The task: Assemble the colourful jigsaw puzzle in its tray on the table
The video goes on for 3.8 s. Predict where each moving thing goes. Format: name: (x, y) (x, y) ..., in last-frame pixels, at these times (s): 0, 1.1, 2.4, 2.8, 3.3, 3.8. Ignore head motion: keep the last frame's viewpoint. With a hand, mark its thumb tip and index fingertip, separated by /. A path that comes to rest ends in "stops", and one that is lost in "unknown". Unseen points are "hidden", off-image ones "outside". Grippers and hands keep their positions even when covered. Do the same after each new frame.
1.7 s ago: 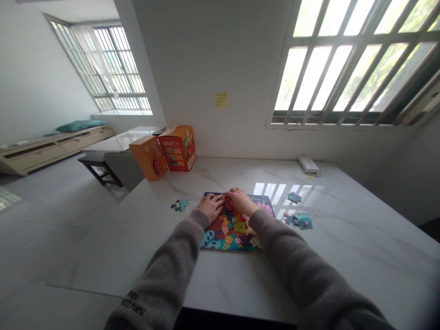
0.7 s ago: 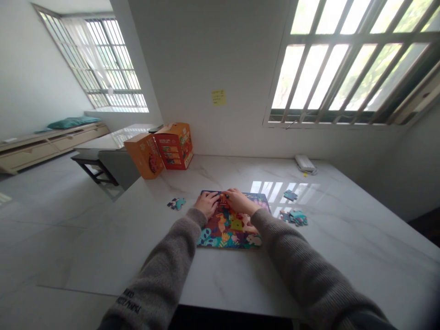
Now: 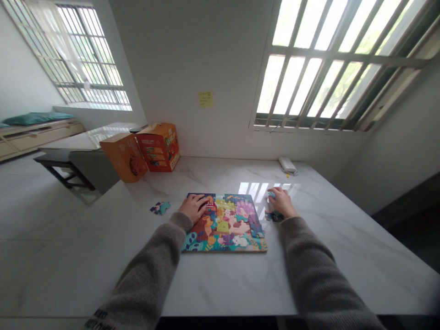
dark teal puzzle piece: (272, 194) (222, 200) (226, 198) (222, 198) stops
left hand: (205, 206)/(209, 200) (222, 206)/(221, 200) (208, 209)/(210, 203) (210, 208)/(212, 200) (219, 207)/(217, 200) (218, 207)/(219, 200)
right hand: (270, 197)/(268, 192) (225, 203)/(232, 207) (226, 203)/(223, 196) (222, 201)/(219, 197) (224, 201)/(220, 198) (228, 202)/(221, 201)

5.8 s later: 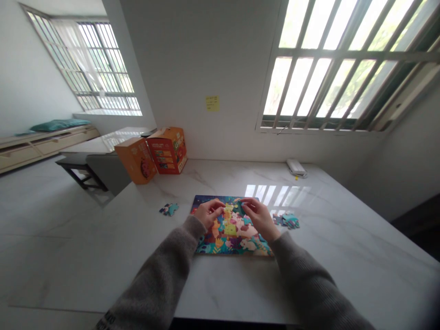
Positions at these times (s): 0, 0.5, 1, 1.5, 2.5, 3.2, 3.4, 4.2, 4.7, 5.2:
teal and green puzzle piece: (239, 204) (231, 211) (232, 211) (232, 209) (230, 213) (230, 212) (240, 204) (236, 212) stops
left hand: (224, 209)/(225, 208) (228, 209)/(225, 212) (227, 210)/(225, 211) (228, 213)/(226, 210) (228, 212)/(226, 208) (219, 205)/(219, 203) (204, 199)/(205, 197) (211, 212)/(213, 214) stops
right hand: (242, 205)/(240, 202) (234, 213)/(233, 207) (237, 209)/(239, 213) (238, 210)/(237, 202) (237, 218)/(232, 216) (235, 221)/(231, 214) (243, 213)/(240, 206) (240, 219)/(238, 215) stops

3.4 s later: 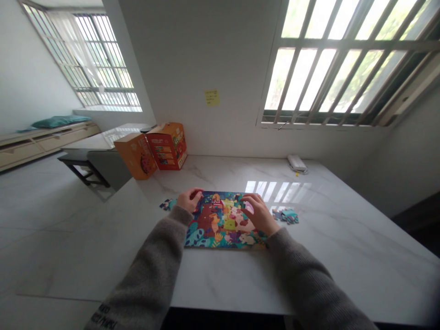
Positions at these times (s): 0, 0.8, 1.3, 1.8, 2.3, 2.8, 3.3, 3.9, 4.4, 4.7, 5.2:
teal and green puzzle piece: (239, 199) (235, 207) (235, 209) (236, 206) (228, 211) (224, 214) stops
light turquoise puzzle piece: (289, 214) (289, 214) (289, 214) (289, 214) (289, 214) (289, 214) (289, 214) (289, 214) (289, 214) (273, 200) (276, 202)
left hand: (204, 194)/(204, 193) (210, 207)/(212, 209) (210, 207)/(212, 208) (210, 207)/(211, 208) (214, 210)/(216, 211) (218, 215)/(220, 217) stops
right hand: (242, 208)/(239, 201) (239, 214)/(238, 210) (239, 214)/(238, 209) (238, 213)/(239, 210) (232, 218)/(229, 213) (231, 218)/(226, 215) (233, 218)/(226, 215) (234, 215)/(230, 209) (251, 214)/(247, 209) (277, 206)/(275, 201) (292, 211)/(294, 205)

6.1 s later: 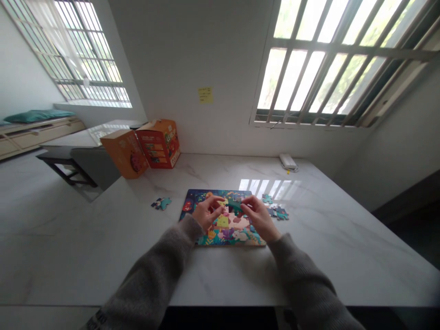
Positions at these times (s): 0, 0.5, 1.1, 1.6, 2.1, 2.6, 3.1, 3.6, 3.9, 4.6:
large teal puzzle piece: (235, 205) (229, 205) (199, 187) (220, 208) (226, 214) (226, 215) (226, 215) (228, 217) (228, 216) (253, 203)
dark blue puzzle piece: (256, 228) (256, 228) (256, 228) (256, 228) (256, 228) (256, 224) (272, 225) (275, 231) stops
left hand: (223, 209)/(224, 203) (227, 210)/(224, 206) (196, 186)/(192, 187) (220, 206)/(217, 206) (227, 213)/(221, 217) (227, 213)/(221, 216) (228, 212)/(221, 216) (231, 218)/(224, 213) (232, 221)/(226, 218) (217, 202)/(218, 202)
right hand: (241, 204)/(245, 205) (233, 210)/(238, 213) (262, 198)/(261, 197) (256, 201)/(255, 199) (257, 223)/(258, 217) (261, 227)/(262, 223) (274, 217)/(273, 218) (265, 213)/(262, 213) (233, 214)/(234, 217) (258, 201)/(258, 203)

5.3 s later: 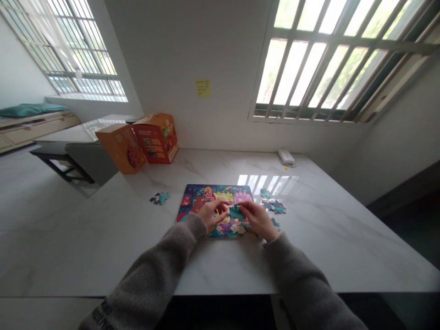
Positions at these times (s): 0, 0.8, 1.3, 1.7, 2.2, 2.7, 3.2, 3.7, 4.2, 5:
large teal puzzle piece: (236, 213) (239, 216) (244, 216) stops
teal and navy puzzle piece: (278, 208) (278, 208) (278, 208) (278, 208) (278, 208) (278, 208) (281, 208) (285, 209) (264, 205) (231, 200)
left hand: (228, 213)/(231, 205) (235, 224)/(233, 211) (241, 224)/(239, 212) (239, 222)/(237, 215) (241, 225)/(243, 219) (236, 220)/(239, 216) (236, 220)/(239, 216) (237, 220)/(240, 217) (224, 201)/(228, 199) (229, 211)/(229, 198)
right hand: (241, 208)/(237, 206) (261, 209)/(253, 211) (254, 219)/(247, 218) (251, 223)/(247, 219) (261, 215)/(254, 212) (286, 211)/(280, 206) (279, 212)/(279, 201) (285, 214)/(282, 201) (265, 205)/(266, 197) (234, 203)/(233, 193)

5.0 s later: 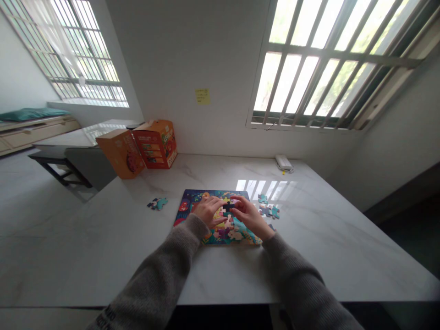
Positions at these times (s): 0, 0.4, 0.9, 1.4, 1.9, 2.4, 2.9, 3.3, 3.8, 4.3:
teal and navy puzzle piece: (228, 206) (225, 198) (226, 200) (227, 201) (228, 201) (228, 202) (228, 202) hidden hidden hidden
teal and purple puzzle piece: (272, 212) (272, 212) (272, 212) (272, 212) (272, 212) (272, 212) (273, 210) (246, 213) (227, 214) (231, 219)
left hand: (227, 217)/(227, 204) (223, 205)/(222, 196) (224, 207)/(224, 200) (227, 206)/(225, 199) (227, 205)/(225, 201) (226, 205)/(225, 200) (225, 207)/(225, 200) (230, 206)/(230, 206) (224, 206)/(224, 206) (226, 210)/(228, 212)
right hand: (232, 209)/(230, 199) (244, 206)/(237, 203) (239, 210)/(229, 205) (239, 210)/(229, 205) (237, 212)/(228, 206) (274, 208)/(273, 199) (274, 208)/(279, 212) (248, 209)/(248, 205) (234, 210)/(234, 214) (239, 212)/(235, 211)

